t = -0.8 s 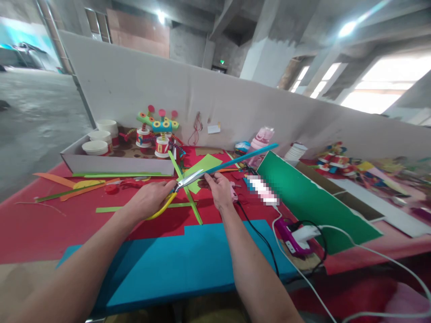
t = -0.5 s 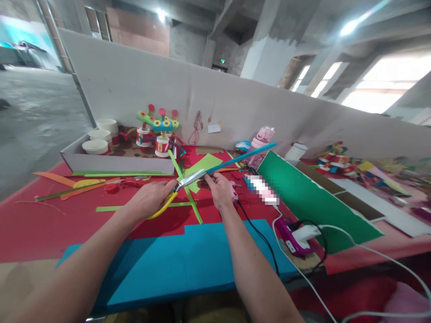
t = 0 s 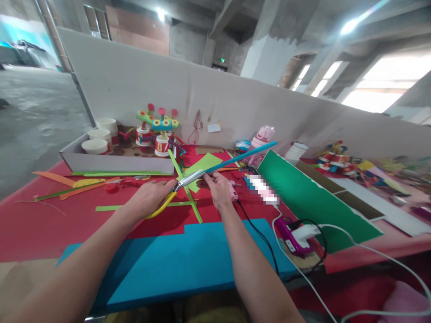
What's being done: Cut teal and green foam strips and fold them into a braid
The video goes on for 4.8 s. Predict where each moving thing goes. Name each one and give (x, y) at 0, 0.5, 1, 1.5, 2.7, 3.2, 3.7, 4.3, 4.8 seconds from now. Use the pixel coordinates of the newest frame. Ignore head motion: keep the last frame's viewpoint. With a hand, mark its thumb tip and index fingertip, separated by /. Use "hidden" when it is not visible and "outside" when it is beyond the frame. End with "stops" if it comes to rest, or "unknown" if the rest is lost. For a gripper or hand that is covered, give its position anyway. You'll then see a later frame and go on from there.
teal foam strip: (234, 160) (235, 159) (231, 160) (237, 162) (231, 163) (229, 162) (228, 161) (226, 162) (222, 163)
right hand: (204, 173)/(203, 175) (204, 173)/(203, 175) (206, 172)/(206, 174) (207, 171)/(207, 174) (202, 173)/(202, 176) (202, 173)/(202, 176) (203, 173)/(202, 176) (213, 170)/(216, 170) (208, 171)/(210, 173)

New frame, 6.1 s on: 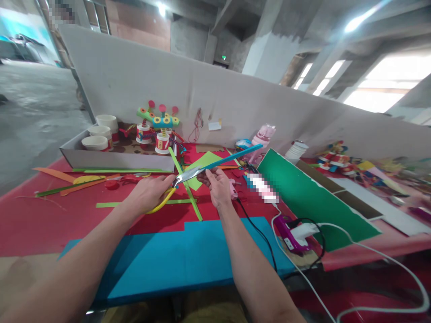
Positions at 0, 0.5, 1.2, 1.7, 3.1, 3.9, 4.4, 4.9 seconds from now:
teal foam strip: (222, 161) (220, 162) (221, 162) (220, 162) (215, 164) stops

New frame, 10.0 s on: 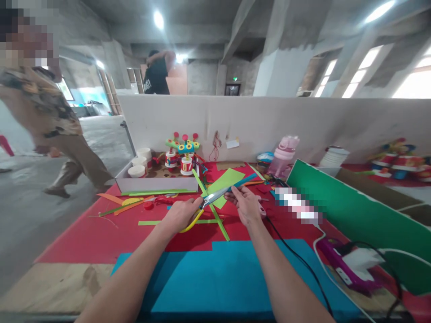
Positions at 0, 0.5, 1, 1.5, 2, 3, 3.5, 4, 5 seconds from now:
right hand: (232, 187)/(234, 188) (230, 188)/(231, 190) (228, 189)/(228, 191) (227, 190)/(226, 190) (224, 192)/(223, 192) (224, 192)/(224, 192) (229, 188)/(229, 190) (230, 188)/(231, 190) (225, 190)/(225, 191)

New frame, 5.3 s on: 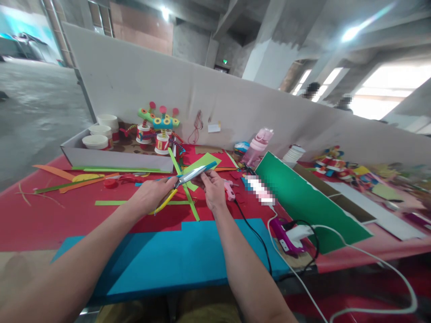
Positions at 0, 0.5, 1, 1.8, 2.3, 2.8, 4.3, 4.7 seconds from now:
yellow-handled scissors: (177, 184) (176, 184) (176, 184) (177, 184) (177, 185) (175, 185) (160, 174) (118, 179)
teal foam strip: (207, 168) (208, 167) (206, 168) (203, 171) (203, 172) (201, 174) (180, 179) (204, 205)
left hand: (169, 191)/(173, 185) (169, 190)/(174, 184) (169, 191)/(174, 185) (171, 191)/(173, 185) (169, 190)/(174, 184) (171, 190)/(174, 185) (154, 179)/(161, 169) (115, 182)/(121, 176)
right hand: (201, 172)/(201, 172) (207, 169)/(208, 172) (204, 170)/(205, 172) (201, 172)/(200, 173) (205, 170)/(205, 170) (201, 173)/(200, 172) (202, 171)/(201, 173) (215, 167)/(214, 172)

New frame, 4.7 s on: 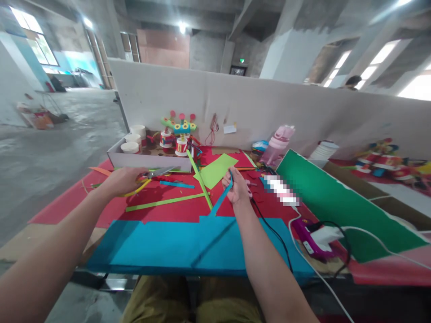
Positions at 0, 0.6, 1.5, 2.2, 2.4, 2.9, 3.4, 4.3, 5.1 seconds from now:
yellow-handled scissors: (147, 178) (142, 190) stops
teal foam strip: (220, 201) (194, 222) (155, 202) (160, 209) (185, 186) (182, 195) (137, 169) (176, 188) (183, 195)
light green foam strip: (201, 180) (201, 180) (199, 171) (227, 194) (229, 194) (229, 193) (233, 191) (229, 194) (232, 199)
light green foam strip: (167, 201) (167, 201) (167, 201) (167, 201) (167, 201) (179, 198) (165, 168) (154, 168) (154, 168)
left hand: (146, 179)/(149, 175) (180, 182)/(179, 181) (181, 181)/(177, 185) (187, 183)/(187, 183) (183, 194)/(184, 191) (171, 202)/(175, 204) (172, 161)/(175, 161) (189, 170)/(192, 177) (197, 176)/(195, 181)
right hand: (230, 165)/(229, 170) (203, 168)/(203, 168) (203, 171)/(201, 173) (203, 180)/(203, 180) (203, 184)/(202, 181) (204, 182)/(203, 181) (205, 176)/(206, 176) (202, 174)/(201, 179) (202, 176)/(200, 179)

